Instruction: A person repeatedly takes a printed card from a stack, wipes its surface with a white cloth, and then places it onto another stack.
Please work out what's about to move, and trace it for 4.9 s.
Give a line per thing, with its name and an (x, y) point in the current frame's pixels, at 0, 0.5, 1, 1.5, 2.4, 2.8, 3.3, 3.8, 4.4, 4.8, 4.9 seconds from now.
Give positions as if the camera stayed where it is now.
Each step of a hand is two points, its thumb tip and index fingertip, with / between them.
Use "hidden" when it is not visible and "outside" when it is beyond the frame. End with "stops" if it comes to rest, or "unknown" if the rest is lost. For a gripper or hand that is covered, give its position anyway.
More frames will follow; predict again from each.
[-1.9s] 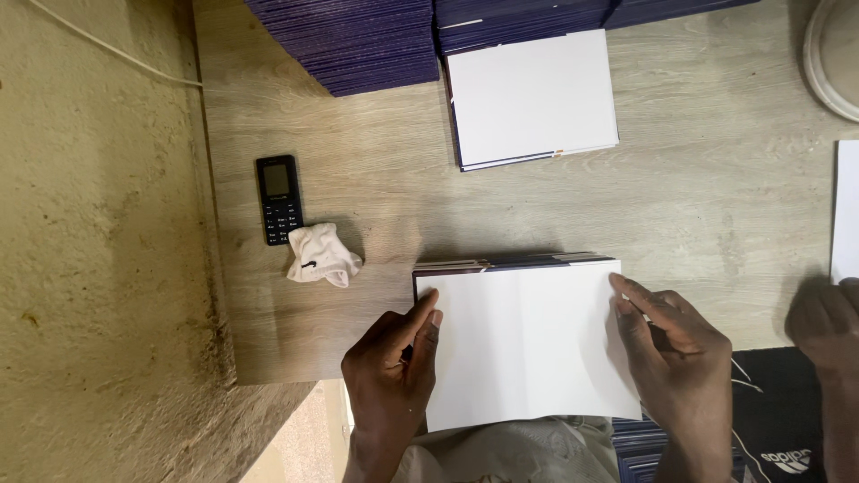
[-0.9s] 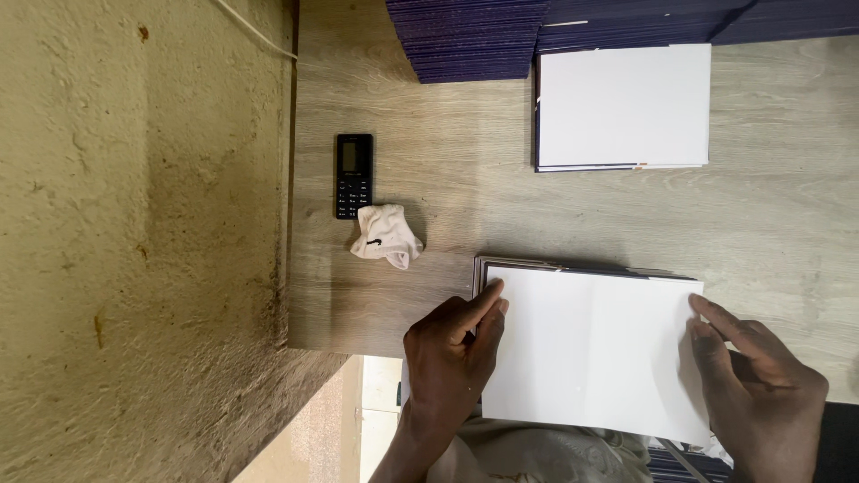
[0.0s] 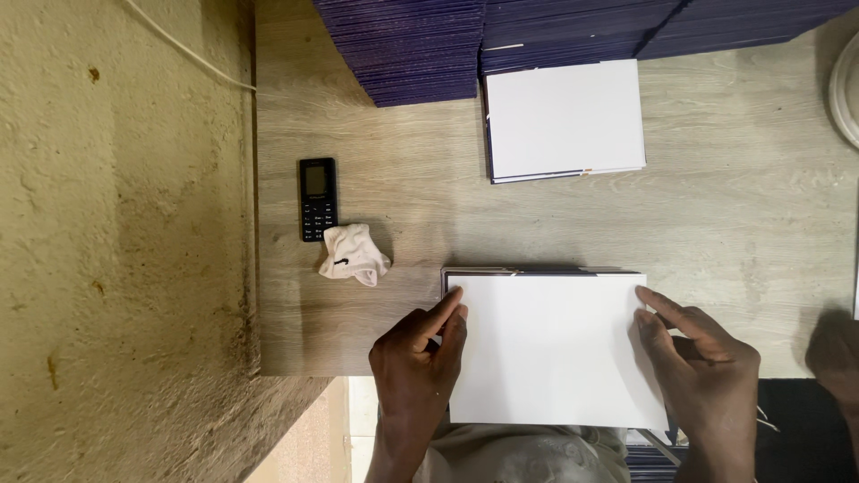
white cloth: (353, 254) (353, 254) (353, 254) (346, 315) (466, 330) (441, 384) (514, 301) (488, 314) (458, 331) (557, 198) (547, 306)
left hand: (459, 321)/(461, 301) (467, 322)/(461, 300) (464, 325)/(458, 303) (324, 332)/(333, 317) (614, 362)/(598, 288) (624, 356)/(601, 289) (507, 413)/(475, 309) (599, 347)/(532, 277) (686, 380)/(669, 294) (606, 395)/(607, 332) (519, 365)/(503, 291)
right hand: (646, 323)/(645, 295) (502, 330)/(486, 341) outside/(570, 411) outside/(502, 470) (479, 365)/(467, 333) (465, 364)/(418, 370) (527, 335)/(516, 284) (765, 340)/(798, 353) (464, 366)/(468, 353) (548, 249)/(550, 215) (554, 320)/(539, 291)

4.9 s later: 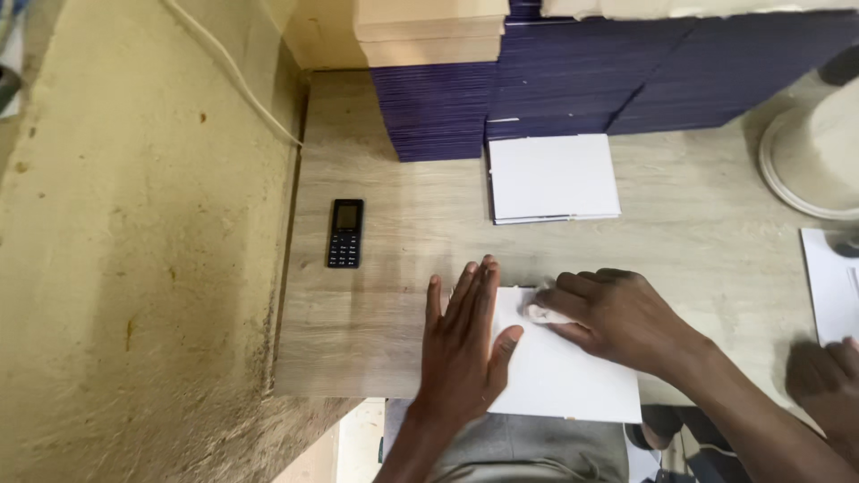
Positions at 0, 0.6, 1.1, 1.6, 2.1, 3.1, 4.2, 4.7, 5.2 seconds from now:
white cloth: (544, 314) (675, 454) (615, 399) (509, 450) (353, 335) stops
printed card with white paper lining: (548, 352) (548, 352) (548, 352) (548, 352) (572, 393) (565, 187) (546, 372) (543, 347) (545, 349)
left hand: (522, 337)/(508, 281) (518, 333)/(518, 284) (511, 346)/(508, 288) (533, 459)/(532, 463) (367, 334)/(343, 301) (474, 260)/(475, 250) (444, 366)/(418, 320) (504, 351)/(454, 287) (531, 362)/(499, 277)
right hand: (550, 320)/(537, 295) (752, 365)/(774, 377) (623, 428)/(603, 409) outside/(510, 470) (666, 462)/(633, 414) (621, 166)/(618, 180) (654, 419)/(648, 368) (607, 411)/(646, 348) (582, 335)/(553, 291)

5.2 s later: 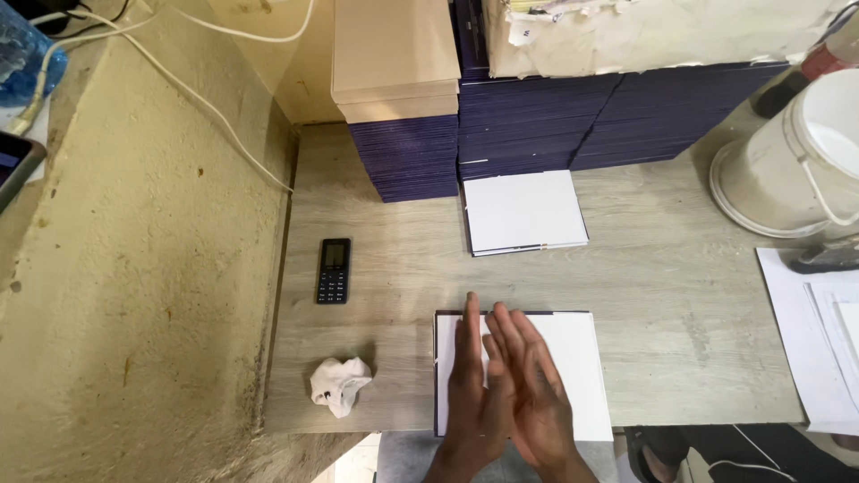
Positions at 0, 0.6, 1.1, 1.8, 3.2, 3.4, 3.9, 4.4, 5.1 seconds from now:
white cloth: (340, 384) (343, 383) (441, 394) (584, 323) (436, 373) (453, 431) (565, 328) outside (447, 313)
left hand: (494, 383)/(468, 309) (374, 395)/(307, 369) (401, 360)/(419, 361) (577, 375)/(523, 308) (665, 407)/(632, 341) (654, 404)/(639, 349) (648, 402)/(648, 387) (640, 388)/(617, 336) (667, 410)/(622, 330)
right hand: (547, 357)/(521, 319) (547, 363)/(522, 324) (518, 429)/(491, 374) (590, 346)/(594, 336) (444, 382)/(445, 368) (449, 445)/(460, 421) (558, 345)/(566, 337) outside (450, 322)/(465, 318)

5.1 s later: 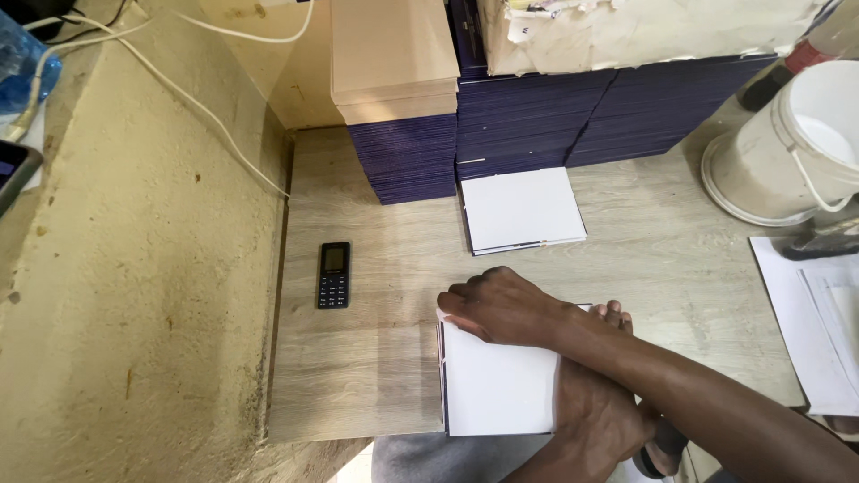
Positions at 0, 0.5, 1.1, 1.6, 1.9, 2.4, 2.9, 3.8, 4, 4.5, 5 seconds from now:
white cloth: (444, 315) (437, 439) (578, 307) (641, 450) (478, 349) (562, 372) (482, 442) (581, 409) (547, 430) (566, 326) (512, 441)
left hand: (666, 399)/(618, 323) (673, 403)/(622, 325) (653, 429)/(653, 402) (597, 406)/(611, 367) (456, 353)/(462, 302) (471, 335)/(469, 296) (477, 342)/(475, 305) (480, 345)/(479, 309) (446, 351)/(480, 310) (455, 358)/(472, 307) (560, 379)/(573, 341)
right hand: (448, 324)/(463, 319) (439, 429)/(454, 433) (584, 321)/(592, 309) (621, 471)/(613, 460) (501, 368)/(490, 353) (561, 392)/(570, 374) (494, 438)/(496, 444) (584, 422)/(593, 408) (551, 447)/(544, 430) (573, 339)/(563, 325) (492, 463)/(496, 460)

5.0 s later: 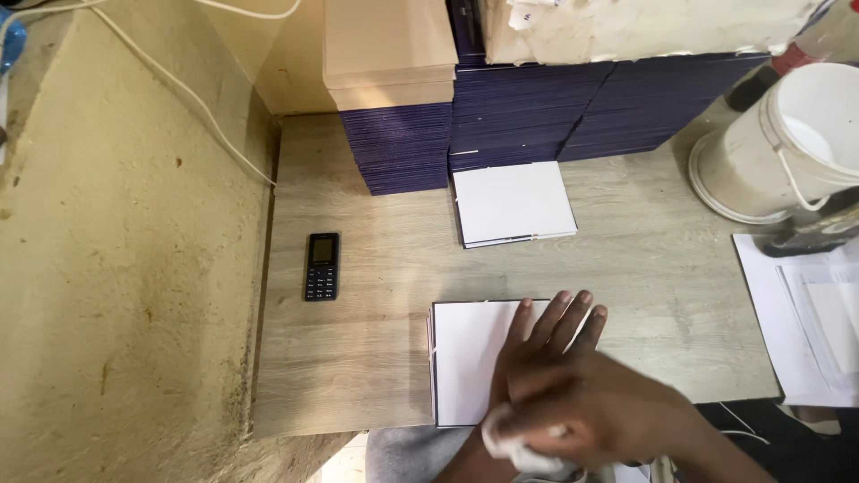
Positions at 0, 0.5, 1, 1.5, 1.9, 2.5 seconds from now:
white cloth: (517, 443) (437, 377) (483, 361) (527, 345) (548, 282) (603, 434)
left hand: (563, 380)/(575, 342) (608, 380)/(610, 327) (600, 386)/(593, 374) (476, 335)/(479, 294) (475, 334)/(479, 297) (470, 332)/(473, 299)
right hand: (497, 466)/(500, 462) (445, 388)/(443, 390) (502, 294)/(489, 292) (509, 398)/(513, 392) (522, 325)/(526, 324) (594, 477)/outside

